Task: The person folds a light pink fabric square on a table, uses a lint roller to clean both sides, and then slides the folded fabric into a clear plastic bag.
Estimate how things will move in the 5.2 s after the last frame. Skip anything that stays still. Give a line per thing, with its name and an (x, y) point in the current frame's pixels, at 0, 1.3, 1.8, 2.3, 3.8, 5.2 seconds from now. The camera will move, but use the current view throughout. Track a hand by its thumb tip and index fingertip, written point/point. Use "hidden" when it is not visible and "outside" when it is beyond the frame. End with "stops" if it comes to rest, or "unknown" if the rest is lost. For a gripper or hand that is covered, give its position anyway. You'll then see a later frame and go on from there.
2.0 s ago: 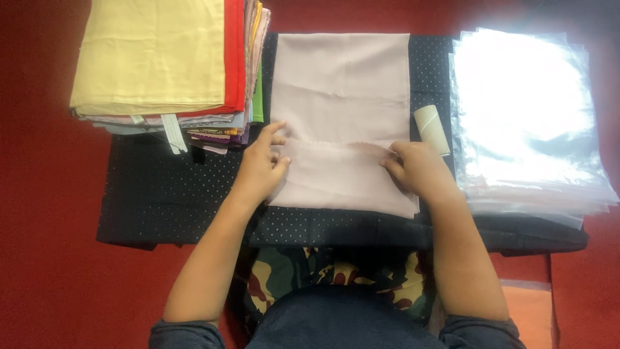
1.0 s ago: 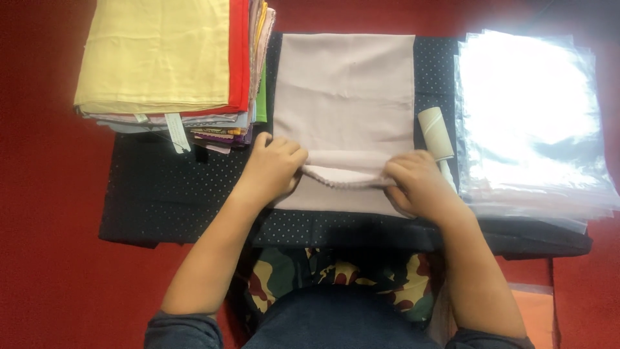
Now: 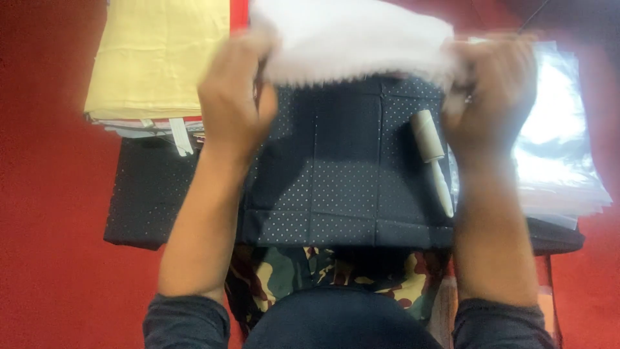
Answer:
light pink fabric: (351, 41) (362, 18) (349, 105) (339, 134) (343, 139) (343, 139)
white lint roller: (433, 159) (433, 159) (433, 159) (433, 159) (418, 148) (367, 164)
left hand: (255, 83)/(273, 45) (294, 62)/(297, 46) (283, 157)/(294, 140) (282, 207)/(291, 198) (325, 205)/(318, 173) (323, 166)/(310, 139)
right hand: (464, 61)/(454, 62) (435, 68)/(437, 76) (398, 151)/(389, 148) (392, 198)/(381, 198) (413, 176)/(422, 166) (362, 193)/(366, 182)

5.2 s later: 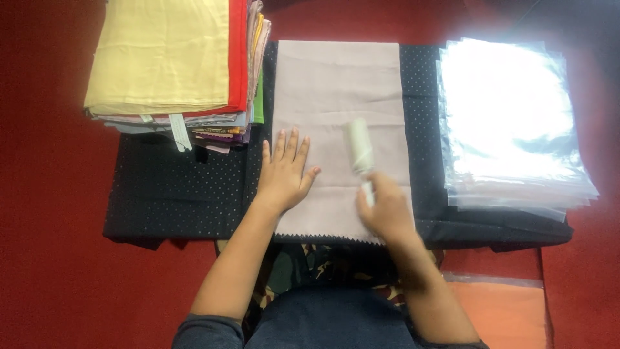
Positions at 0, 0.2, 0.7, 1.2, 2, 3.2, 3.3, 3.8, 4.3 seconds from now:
white lint roller: (363, 165) (373, 172) (374, 192) (361, 187) (319, 173) (309, 107) (317, 125) (362, 101) (385, 163)
left hand: (319, 167)/(307, 140) (318, 167)/(307, 139) (319, 167)/(308, 140) (358, 250)/(372, 224) (362, 240)/(377, 210) (360, 249)/(380, 211) (359, 248)/(381, 211) (357, 257)/(383, 212) (398, 251)/(420, 216)
right hand: (358, 193)/(362, 182) (374, 199)/(374, 189) (378, 220)/(377, 206) (380, 194)/(375, 185) (339, 179)/(331, 173) (324, 116)/(320, 107) (336, 135)/(331, 126) (374, 110)/(373, 103) (401, 172)/(397, 163)

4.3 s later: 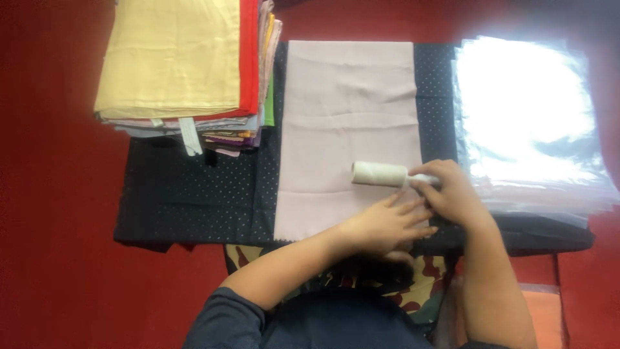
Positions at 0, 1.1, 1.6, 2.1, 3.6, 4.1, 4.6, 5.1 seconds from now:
light pink fabric: (350, 142) (350, 142) (350, 142) (350, 142) (353, 143) (353, 134) (350, 125) (350, 127)
white lint roller: (399, 176) (385, 201) (341, 227) (331, 246) (450, 170) (437, 171) stops
left hand: (411, 264)/(434, 229) (303, 140)/(309, 133) (286, 125)/(297, 121) (299, 131)/(301, 125) (351, 238)/(352, 222) (349, 208)/(348, 201) (332, 209)/(335, 200) (294, 207)/(307, 193)
right hand: (414, 182)/(409, 173) (399, 209)/(393, 201) (360, 224)/(350, 223) (350, 242)/(345, 242) (436, 189)/(445, 181) (387, 217)/(385, 212) (385, 196)/(381, 195) (406, 210)/(393, 197)

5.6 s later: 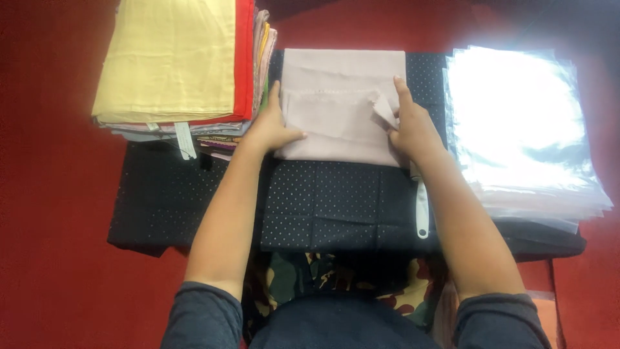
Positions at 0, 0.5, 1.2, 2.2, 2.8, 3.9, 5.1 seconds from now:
white lint roller: (419, 184) (419, 184) (418, 168) (352, 167) (345, 153) (395, 136) (348, 160)
left hand: (305, 142)/(275, 84) (292, 147)/(273, 103) (302, 166)/(302, 159) (323, 140)/(319, 117) (322, 139)/(315, 115) (317, 137)/(311, 112) (315, 137)/(312, 112)
right hand: (392, 132)/(398, 79) (370, 130)/(370, 129) (411, 196)/(426, 185) (352, 197)/(354, 183) (345, 181)/(347, 166) (391, 157)/(395, 148) (353, 181)/(358, 168)

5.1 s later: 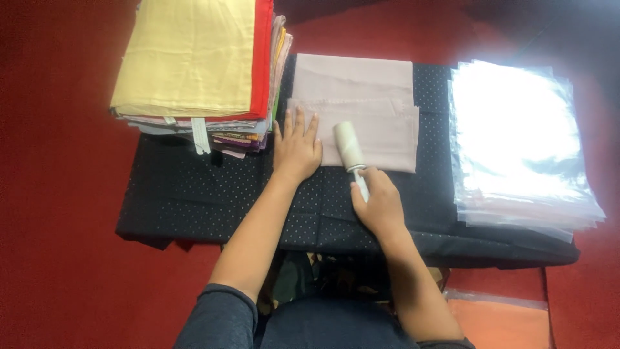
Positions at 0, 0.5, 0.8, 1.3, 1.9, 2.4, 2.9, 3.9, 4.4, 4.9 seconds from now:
white lint roller: (355, 164) (367, 166) (378, 169) (368, 173) (400, 171) (381, 165) (390, 162) (405, 164) (375, 158) (306, 143)
left hand: (318, 141)/(316, 117) (318, 146)/(316, 121) (318, 148)/(316, 124) (320, 148)/(318, 129) (327, 154)/(320, 132) (328, 153)/(320, 131) (327, 152)/(319, 130) (326, 155)/(318, 133) (325, 154)/(316, 130) (276, 135)/(272, 115)
right hand: (354, 186)/(360, 174) (361, 190)/(365, 177) (373, 193)/(378, 184) (365, 197)/(369, 186) (393, 192)/(401, 183) (375, 191)/(381, 180) (381, 185)/(388, 176) (397, 183)/(405, 176) (366, 180)/(374, 171) (301, 168)/(307, 154)

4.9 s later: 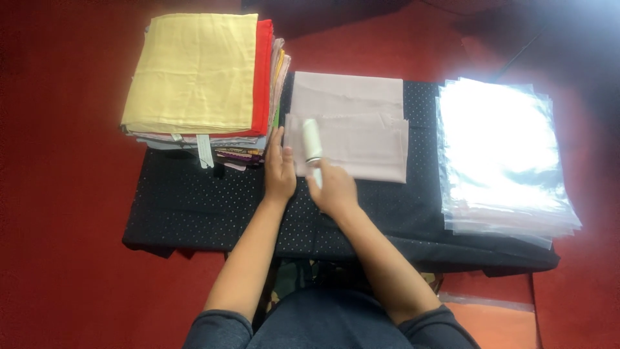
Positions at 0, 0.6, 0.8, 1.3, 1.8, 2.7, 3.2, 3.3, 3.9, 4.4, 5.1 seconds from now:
light pink fabric: (347, 127) (347, 127) (347, 127) (347, 127) (347, 127) (347, 127) (347, 127) (347, 127) (347, 127) (366, 115) (363, 161)
white lint roller: (314, 155) (341, 156) (402, 152) (390, 163) (398, 160) (364, 165) (356, 157) (335, 156) (438, 161) stops
left hand: (285, 148)/(282, 128) (306, 162)/(307, 147) (306, 162)/(308, 147) (315, 158)/(307, 141) (320, 152)/(313, 132) (337, 145)/(328, 124) (309, 125)/(303, 106) (301, 124)/(296, 103) (332, 147)/(326, 139) (314, 168)/(316, 157) (307, 227)/(307, 223)
right hand: (309, 180)/(315, 166) (339, 179)/(343, 167) (390, 175)/(399, 165) (381, 185)/(387, 177) (388, 184)/(395, 176) (358, 190)/(365, 178) (347, 181)/(354, 169) (327, 180)/(333, 166) (425, 181)/(436, 172) (385, 176)/(386, 170) (389, 235)/(391, 236)

